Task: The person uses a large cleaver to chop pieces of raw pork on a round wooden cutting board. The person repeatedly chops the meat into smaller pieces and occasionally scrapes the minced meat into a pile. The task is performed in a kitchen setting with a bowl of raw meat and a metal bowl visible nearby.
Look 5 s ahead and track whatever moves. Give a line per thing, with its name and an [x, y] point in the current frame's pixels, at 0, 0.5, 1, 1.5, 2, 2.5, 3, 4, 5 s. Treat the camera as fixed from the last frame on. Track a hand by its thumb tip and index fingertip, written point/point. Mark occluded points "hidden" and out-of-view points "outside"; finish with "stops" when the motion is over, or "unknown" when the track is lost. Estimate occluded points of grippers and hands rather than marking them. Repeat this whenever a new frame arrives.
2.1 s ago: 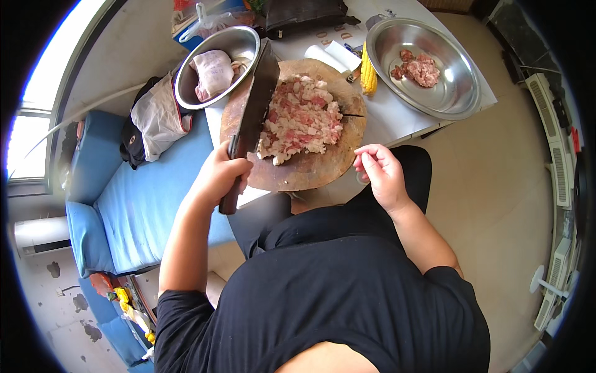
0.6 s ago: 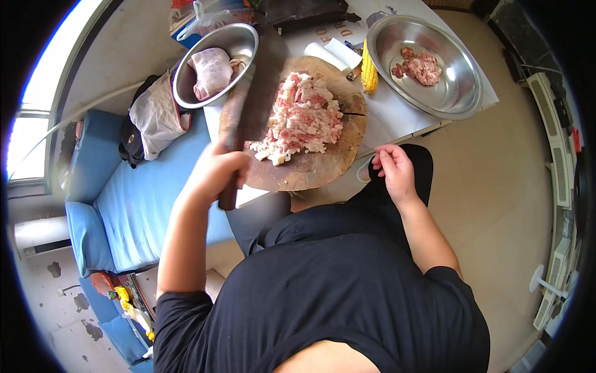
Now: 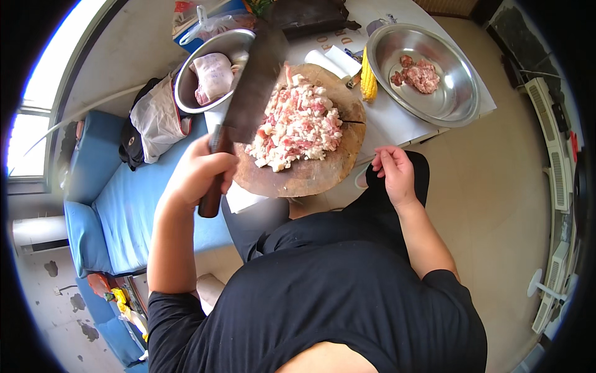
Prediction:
large cleaver with wooden handle: [247, 104] [230, 92] [226, 107] [214, 129] [220, 126] [222, 131] [203, 138] [233, 109] [265, 118]
left hand: [235, 161]/[230, 157] [226, 165]/[223, 163] [227, 189]/[224, 180] [226, 213]/[219, 198] [230, 203]/[225, 190] [235, 210]/[229, 195] [223, 212]/[219, 205] [237, 178]/[232, 172] [251, 171]/[247, 166]
right hand: [383, 151]/[376, 151] [381, 157]/[374, 158] [335, 64]/[334, 59] [322, 68]/[321, 64] [302, 66]/[299, 63] [299, 115]/[293, 93] [292, 73]/[297, 73] [353, 82]/[338, 75] [379, 115]/[367, 114]

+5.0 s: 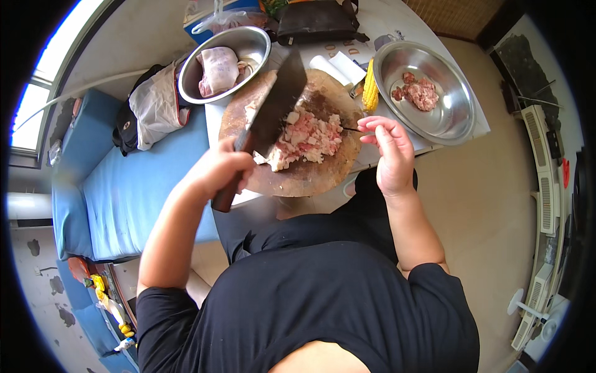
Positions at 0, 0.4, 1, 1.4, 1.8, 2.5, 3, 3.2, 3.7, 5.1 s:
large cleaver with wooden handle: [271, 116] [273, 115] [245, 89] [257, 89] [262, 98] [265, 110] [249, 101] [265, 119] [248, 102] [229, 104]
left hand: [251, 166]/[247, 161] [254, 167]/[250, 160] [231, 165]/[227, 156] [238, 162]/[237, 154] [243, 172]/[241, 160] [248, 168]/[245, 158] [239, 170]/[233, 163] [248, 171]/[243, 163] [227, 163]/[223, 154] [221, 167]/[218, 163]
right hand: [381, 126]/[369, 123] [379, 134]/[368, 131] [382, 140]/[371, 138] [386, 141]/[375, 140] [384, 144]/[374, 143] [383, 148]/[373, 146] [380, 147]/[370, 146] [373, 150]/[363, 150] [376, 147]/[366, 147] [367, 155]/[356, 155]

